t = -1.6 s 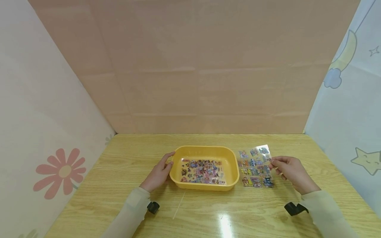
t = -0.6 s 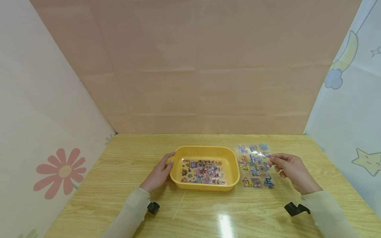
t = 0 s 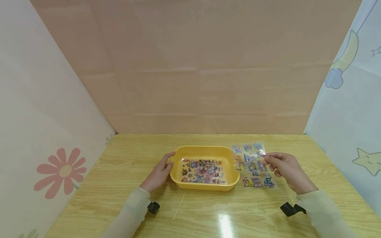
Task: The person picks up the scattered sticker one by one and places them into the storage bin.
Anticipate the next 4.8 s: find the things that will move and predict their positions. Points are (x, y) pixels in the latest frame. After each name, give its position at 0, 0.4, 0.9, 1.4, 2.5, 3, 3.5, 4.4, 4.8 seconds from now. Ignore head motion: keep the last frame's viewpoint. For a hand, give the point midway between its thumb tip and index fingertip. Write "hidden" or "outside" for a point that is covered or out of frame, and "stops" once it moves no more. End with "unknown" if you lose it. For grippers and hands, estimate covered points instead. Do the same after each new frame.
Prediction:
clear sticker sheet with blue cartoon figures: (249, 156) (243, 156) (234, 159) (226, 164) (215, 168) (215, 169) (205, 171) stops
right hand: (269, 157) (263, 156) (254, 158) (245, 160) (233, 162) (232, 163) (232, 164) (254, 165) (264, 168)

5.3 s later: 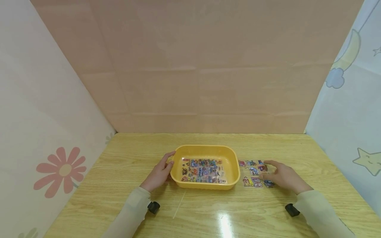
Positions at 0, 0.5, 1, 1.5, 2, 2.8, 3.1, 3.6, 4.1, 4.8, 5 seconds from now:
clear sticker sheet with colorful letters: (256, 173) (256, 173) (259, 174) (259, 173) (259, 174) (260, 175) (260, 176) (258, 173) (260, 171) (259, 165) (258, 163)
right hand: (267, 170) (267, 171) (267, 171) (266, 172) (266, 172) (265, 173) (265, 172) (271, 171) (277, 168) (278, 162) (278, 161)

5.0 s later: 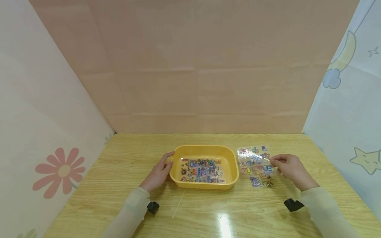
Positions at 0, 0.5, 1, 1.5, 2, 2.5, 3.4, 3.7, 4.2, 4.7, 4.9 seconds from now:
clear sticker sheet with colorful letters: (255, 161) (256, 156) (254, 152) (247, 153) (238, 154) (228, 161) (217, 167) (213, 168) (197, 170) stops
right hand: (276, 161) (277, 157) (274, 155) (267, 154) (259, 154) (248, 156) (235, 161) (234, 161) (234, 162) (236, 162) (239, 162)

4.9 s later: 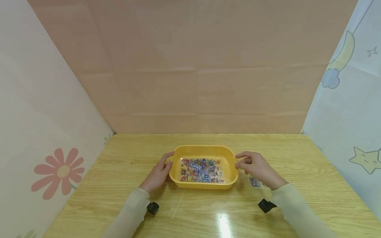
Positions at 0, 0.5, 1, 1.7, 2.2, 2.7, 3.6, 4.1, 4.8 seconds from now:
clear sticker sheet with square pictures: (255, 181) (255, 181) (255, 181) (255, 181) (257, 174) (257, 176) (255, 176) (253, 176) (256, 169)
right hand: (239, 162) (252, 165) (265, 171) (268, 175) (267, 176) (267, 177) (273, 175) (273, 174) (277, 170)

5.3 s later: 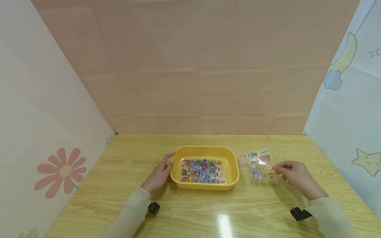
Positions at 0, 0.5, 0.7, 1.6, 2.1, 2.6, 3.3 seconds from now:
clear sticker sheet with square pictures: (257, 165) (260, 157) (259, 156) (237, 155) (227, 156) (219, 163) hidden
right hand: (280, 169) (281, 164) (278, 163) (257, 159) (247, 158) (236, 162) unknown

